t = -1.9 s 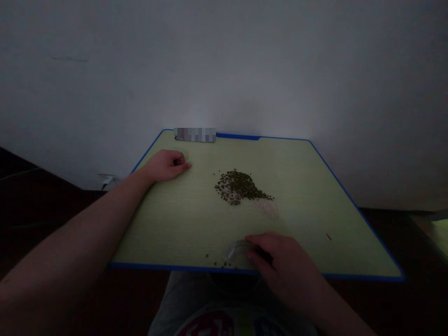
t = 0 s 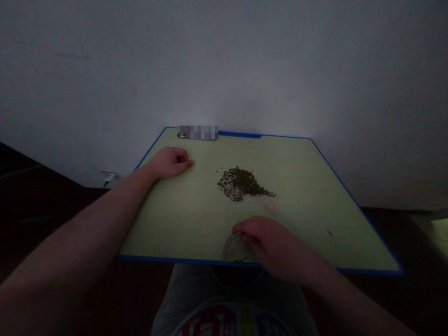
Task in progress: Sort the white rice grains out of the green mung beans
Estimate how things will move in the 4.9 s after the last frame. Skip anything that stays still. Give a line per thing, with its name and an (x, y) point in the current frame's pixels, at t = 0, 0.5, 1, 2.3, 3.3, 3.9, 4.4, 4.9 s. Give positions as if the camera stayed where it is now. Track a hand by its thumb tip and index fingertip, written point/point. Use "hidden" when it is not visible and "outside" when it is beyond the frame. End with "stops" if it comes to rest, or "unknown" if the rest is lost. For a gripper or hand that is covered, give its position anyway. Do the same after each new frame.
clear plastic protractor: (238, 248) (242, 250) (245, 252) (234, 211) (258, 213) (262, 204) (260, 207) (257, 205)
right hand: (247, 236)/(231, 234) (255, 243)/(242, 236) (259, 243)/(246, 236) (240, 232)/(228, 216) (269, 232)/(255, 220) (270, 215)/(259, 204) (270, 217)/(260, 207) (266, 215)/(257, 206)

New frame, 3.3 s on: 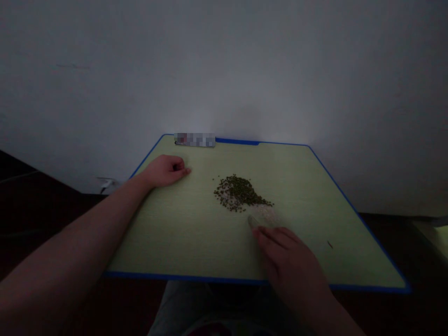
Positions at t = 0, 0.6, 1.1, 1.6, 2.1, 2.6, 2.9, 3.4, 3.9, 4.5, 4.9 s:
clear plastic protractor: (255, 225) (259, 215) (256, 218) (253, 216) (248, 216) (245, 216) (243, 221) (237, 221) (233, 213) (224, 223) (235, 230)
small bunch of green mung beans: hidden hidden hidden hidden hidden (234, 219) (235, 221) (233, 222) (233, 224) (230, 228) (236, 245)
right hand: (266, 245)/(251, 232) (267, 227)/(256, 216) (267, 230)/(257, 219) (263, 228)/(254, 217) (257, 225)/(247, 214) (255, 225)/(245, 215) (256, 230)/(243, 219) (252, 227)/(235, 219) (243, 216)/(233, 208) (235, 216)/(222, 215) (247, 224)/(237, 221)

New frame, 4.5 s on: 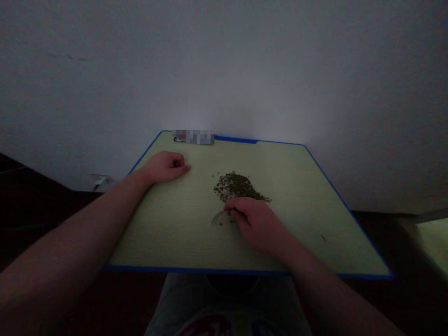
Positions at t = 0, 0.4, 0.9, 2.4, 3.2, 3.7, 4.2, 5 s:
clear plastic protractor: (225, 217) (235, 224) (235, 225) (237, 254) (225, 256) (249, 239) (225, 222) (234, 215)
small bunch of green mung beans: (230, 222) (236, 238) (236, 238) (229, 268) hidden hidden hidden hidden
right hand: (235, 211)/(223, 209) (246, 218)/(236, 216) (246, 222)/(238, 215) (252, 249)/(241, 244) (237, 248)/(224, 243) (267, 244)/(254, 237) (229, 244)/(218, 229) (240, 235)/(229, 219)

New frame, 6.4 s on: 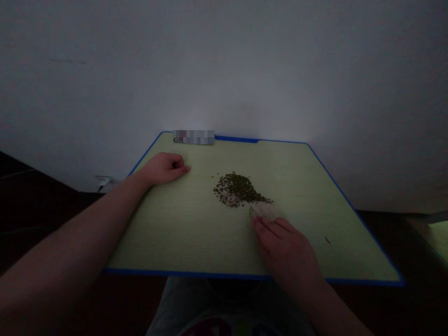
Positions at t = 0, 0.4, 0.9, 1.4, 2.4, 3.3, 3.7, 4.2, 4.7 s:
clear plastic protractor: (255, 216) (246, 215) (246, 213) (242, 219) (245, 213) (241, 210) (235, 205) (247, 219) (246, 217)
small bunch of green mung beans: hidden hidden hidden hidden (238, 213) (233, 216) (229, 220) stops
right hand: (264, 234)/(252, 220) (256, 235)/(243, 220) (256, 229)/(244, 218) (250, 238)/(238, 224) (255, 228)/(244, 217) (251, 210)/(244, 202) (246, 205)/(239, 201) (258, 218)/(249, 212) (258, 215)/(249, 210)

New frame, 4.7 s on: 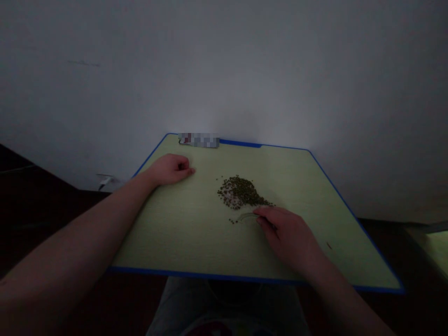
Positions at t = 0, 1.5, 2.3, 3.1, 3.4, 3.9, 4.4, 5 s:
clear plastic protractor: (249, 219) (238, 214) (232, 254) (245, 265) (227, 244) (214, 258) (235, 262) (242, 244)
small bunch of green mung beans: (232, 221) (232, 221) (229, 268) hidden hidden hidden hidden hidden
right hand: (261, 218)/(252, 213) (246, 211)/(239, 205) (240, 243)/(230, 243) (259, 261)/(247, 255) (242, 239)/(233, 241) (226, 247)/(212, 248) (246, 249)/(234, 253) (259, 266)/(243, 253)

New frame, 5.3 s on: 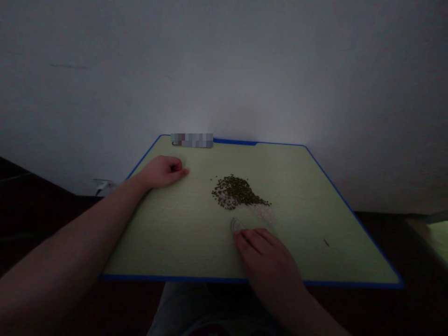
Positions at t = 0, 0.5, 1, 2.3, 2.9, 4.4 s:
clear plastic protractor: (237, 228) (241, 218) (237, 220) (243, 216) (248, 220) (222, 214)
right hand: (247, 249)/(233, 234) (248, 238)/(237, 225) (243, 237)/(233, 225) (248, 230)/(241, 219) (251, 236)/(246, 225) (233, 220)/(221, 218)

